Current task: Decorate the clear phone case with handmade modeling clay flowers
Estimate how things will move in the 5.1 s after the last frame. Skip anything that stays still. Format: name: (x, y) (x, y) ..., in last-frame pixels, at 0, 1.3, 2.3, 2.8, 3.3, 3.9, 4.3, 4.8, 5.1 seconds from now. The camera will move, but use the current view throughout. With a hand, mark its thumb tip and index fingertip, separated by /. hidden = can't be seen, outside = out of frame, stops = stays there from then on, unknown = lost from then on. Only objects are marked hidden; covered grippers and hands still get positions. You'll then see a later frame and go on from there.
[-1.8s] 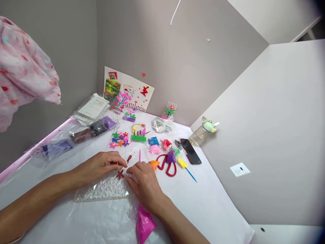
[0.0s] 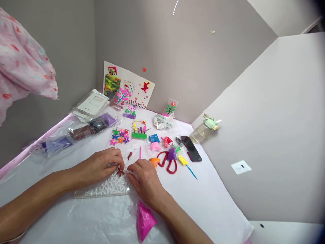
brown clay flower with yellow center: (120, 172) (133, 165) (133, 165) (133, 166) (132, 163) stops
left hand: (119, 166)/(121, 174) (134, 164)/(132, 165) (133, 165)/(132, 170) (134, 167)/(132, 171) (135, 164)/(133, 166) (133, 162)/(133, 165) (134, 162)/(132, 163) (133, 163)/(130, 159) (133, 163)/(131, 157)
right hand: (128, 175)/(127, 173) (129, 168)/(132, 166) (133, 165)/(132, 166) (133, 165)/(134, 167) (132, 165)/(134, 167) (133, 165)/(134, 165) (134, 163)/(135, 165) stops

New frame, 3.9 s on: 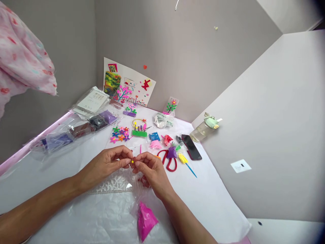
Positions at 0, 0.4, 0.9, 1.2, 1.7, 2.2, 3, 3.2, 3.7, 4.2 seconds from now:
left hand: (133, 160)/(133, 163) (134, 160)/(132, 161) (133, 160)/(130, 156) (133, 160)/(131, 155) (133, 161)/(132, 156) (135, 161)/(134, 161) (134, 158)/(131, 165) (134, 159)/(131, 164) (133, 161)/(132, 163) (134, 159)/(132, 160)
right hand: (133, 162)/(134, 163) (134, 160)/(136, 162) (135, 161)/(136, 161) (134, 160)/(135, 161) (135, 159)/(134, 160) (127, 169)/(133, 163) (132, 163)/(135, 159) stops

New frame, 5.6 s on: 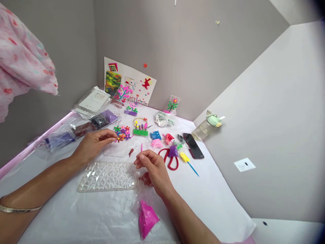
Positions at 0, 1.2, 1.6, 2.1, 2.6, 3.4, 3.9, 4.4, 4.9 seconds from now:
brown clay flower with yellow center: (118, 138) hidden (110, 142) (111, 142) (111, 143) (113, 144) (115, 144) stops
pink sculpting tool: (142, 147) (142, 147) (142, 147) (142, 147) (142, 147) (141, 147) (134, 129) (127, 130) (128, 131)
right hand: (138, 153)/(137, 159) (136, 156)/(135, 162) (135, 157)/(134, 164) (138, 155)/(137, 161) (148, 150)/(144, 154) (147, 150)/(142, 146) (137, 125)/(137, 131) (131, 127)/(130, 134) (130, 134)/(129, 138)

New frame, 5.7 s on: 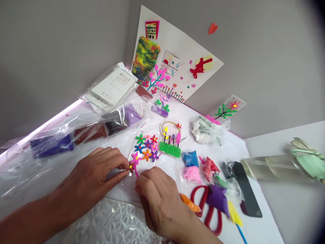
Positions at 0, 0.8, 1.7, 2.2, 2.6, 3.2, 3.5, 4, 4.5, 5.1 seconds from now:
pink sculpting tool: (137, 175) (153, 163) (150, 165) (145, 167) (153, 168) (150, 177) (146, 181) (136, 181) (151, 176) (145, 172)
right hand: (144, 188)/(133, 195) (164, 165)/(156, 169) (158, 165)/(153, 173) (156, 174)/(147, 178) (163, 173)/(157, 179) (155, 181)/(150, 188) (150, 187)/(145, 193) (146, 196)/(135, 204) (158, 181)/(151, 183) (151, 174)/(145, 180)

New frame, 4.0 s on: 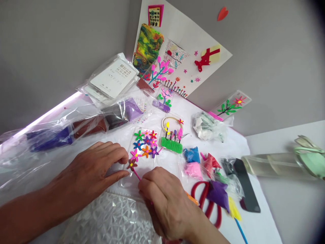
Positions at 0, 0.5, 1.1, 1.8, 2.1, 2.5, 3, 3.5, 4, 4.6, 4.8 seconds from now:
pink sculpting tool: (138, 177) (155, 172) (149, 169) (146, 169) (152, 166) (146, 169) (137, 171) (158, 161) (157, 160) (150, 160) (148, 160)
right hand: (147, 192)/(136, 199) (159, 177)/(152, 179) (153, 169)/(147, 176) (150, 172)/(143, 176) (155, 170)/(149, 172) (149, 174)/(142, 177) (146, 183)/(133, 184) (166, 162)/(158, 165) (164, 161)/(157, 167) (160, 167)/(151, 169) (157, 168)/(147, 170)

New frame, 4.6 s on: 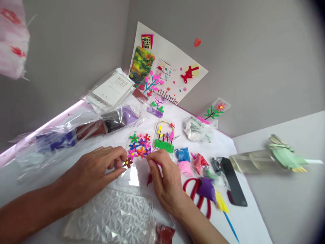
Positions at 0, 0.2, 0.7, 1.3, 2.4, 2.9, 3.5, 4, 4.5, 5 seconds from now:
pink sculpting tool: (144, 157) (143, 157) (142, 155) (141, 154) (146, 154) (153, 158) (171, 159) (159, 183) stops
small plastic bag of brown clay: (164, 235) (164, 235) (164, 235) (164, 235) (164, 235) (164, 235) (164, 235) (164, 235) (162, 235) (159, 220)
left hand: (125, 165)/(122, 166) (123, 165)/(118, 166) (123, 161)/(119, 168) (124, 161)/(119, 168) (124, 163)/(119, 170) (126, 165)/(119, 168) (125, 167)/(116, 166) (128, 169)/(123, 165) (117, 166)/(127, 155) (116, 154)/(119, 143)
right hand: (152, 161)/(145, 163) (150, 163)/(142, 164) (150, 163)/(141, 162) (149, 162)/(140, 159) (150, 159)/(143, 160) (153, 159)/(147, 159) (174, 163)/(165, 164) (177, 195)/(162, 183) outside (173, 240)/(169, 236)

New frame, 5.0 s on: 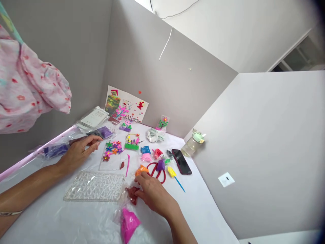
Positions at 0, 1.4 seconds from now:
small plastic bag of brown clay: (133, 195) (129, 185)
left hand: (101, 143)/(102, 141) (123, 171)/(112, 175)
right hand: (138, 190)/(136, 189) (132, 180)/(130, 180)

